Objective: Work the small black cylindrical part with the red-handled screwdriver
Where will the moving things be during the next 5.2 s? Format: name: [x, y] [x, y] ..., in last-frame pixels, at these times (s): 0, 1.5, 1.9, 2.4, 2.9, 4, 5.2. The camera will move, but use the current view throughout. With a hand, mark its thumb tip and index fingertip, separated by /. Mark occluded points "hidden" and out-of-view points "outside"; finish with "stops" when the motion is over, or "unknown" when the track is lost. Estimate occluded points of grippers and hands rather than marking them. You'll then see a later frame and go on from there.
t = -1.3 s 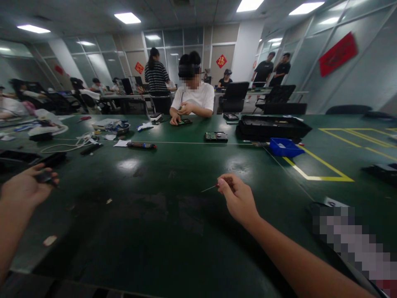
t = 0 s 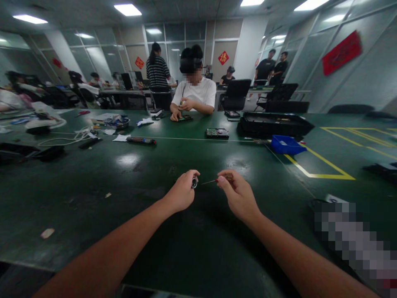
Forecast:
left hand: [195, 187]/[202, 175] [198, 184]/[202, 174] [198, 184]/[202, 174] [201, 185]/[205, 174] [198, 186]/[203, 176] [197, 184]/[200, 174] [199, 177]/[198, 174]
right hand: [219, 177]/[217, 176] [216, 181]/[214, 177] [216, 182]/[213, 177] [226, 170]/[222, 172] [227, 169]/[224, 172] [221, 177]/[219, 177] [222, 176]/[220, 176]

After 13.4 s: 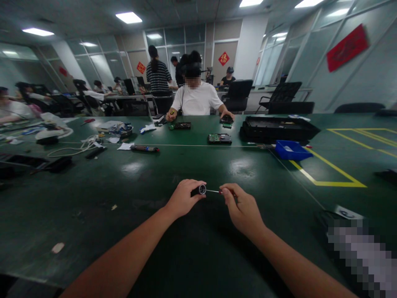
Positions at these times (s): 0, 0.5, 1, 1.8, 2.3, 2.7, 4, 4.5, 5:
red-handled screwdriver: [221, 192] [222, 188] [228, 188] [231, 186] [231, 187] [231, 187] [228, 189] [229, 188] [230, 186]
small black cylindrical part: [199, 190] [199, 189] [199, 189] [197, 190] [205, 197] [159, 174] hidden hidden [61, 183]
small round metal insert: hidden hidden hidden [212, 202] [180, 194] [160, 189] hidden hidden hidden
left hand: [205, 196]/[207, 184] [205, 195]/[207, 183] [203, 193]/[206, 183] [207, 191]/[206, 190] [210, 197]/[212, 198] [164, 163]/[166, 165] unknown
right hand: [224, 190]/[220, 190] [226, 184]/[225, 185] [234, 179]/[230, 184] [236, 179]/[233, 184] [237, 179]/[233, 184] [236, 179]/[232, 185] [233, 181]/[230, 187] [233, 180]/[230, 186] [234, 179]/[230, 184]

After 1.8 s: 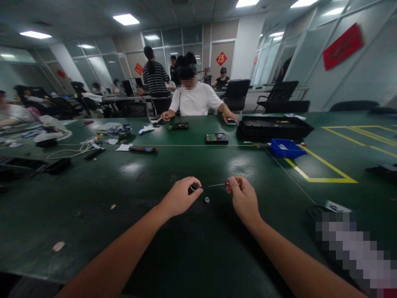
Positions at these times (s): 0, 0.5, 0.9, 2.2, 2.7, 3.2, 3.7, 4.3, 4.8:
red-handled screwdriver: [226, 184] [225, 184] [226, 185] [223, 187] [224, 186] [225, 184] [223, 182] [224, 257] [233, 267]
small black cylindrical part: [193, 188] [201, 195] [157, 174] hidden hidden [61, 183] [164, 169] [209, 192] [211, 198]
small round metal insert: [207, 199] [177, 193] [157, 188] hidden hidden hidden hidden hidden hidden
left hand: [202, 189]/[202, 188] [206, 195]/[208, 195] [161, 163]/[163, 165] unknown
right hand: [231, 176]/[228, 181] [231, 177]/[228, 182] [230, 177]/[227, 183] [227, 179]/[225, 185] [228, 178]/[225, 184] [228, 177]/[225, 181] [224, 179]/[224, 180] [216, 248]/[195, 216] unknown

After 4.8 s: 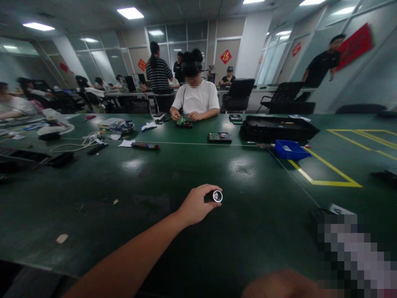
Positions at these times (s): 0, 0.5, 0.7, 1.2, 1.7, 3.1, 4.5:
red-handled screwdriver: [245, 267] [253, 275] [225, 187] [228, 185] [226, 187] [231, 183] [233, 183]
small black cylindrical part: [215, 196] [209, 191] [203, 187] [203, 187] [203, 187] [202, 186] [190, 171]
left hand: [221, 204]/[223, 191] [214, 197]/[218, 186] [209, 192]/[212, 181] [207, 191]/[211, 179] [208, 192]/[211, 180] [206, 190]/[209, 180] [195, 173]/[197, 171]

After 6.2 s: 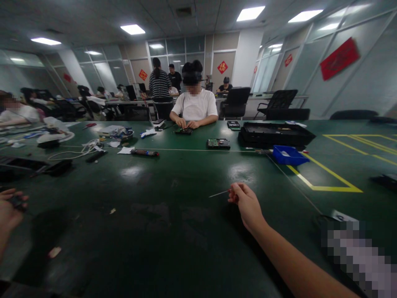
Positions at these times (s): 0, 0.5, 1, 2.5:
small black cylindrical part: hidden hidden [54, 185] [198, 195]

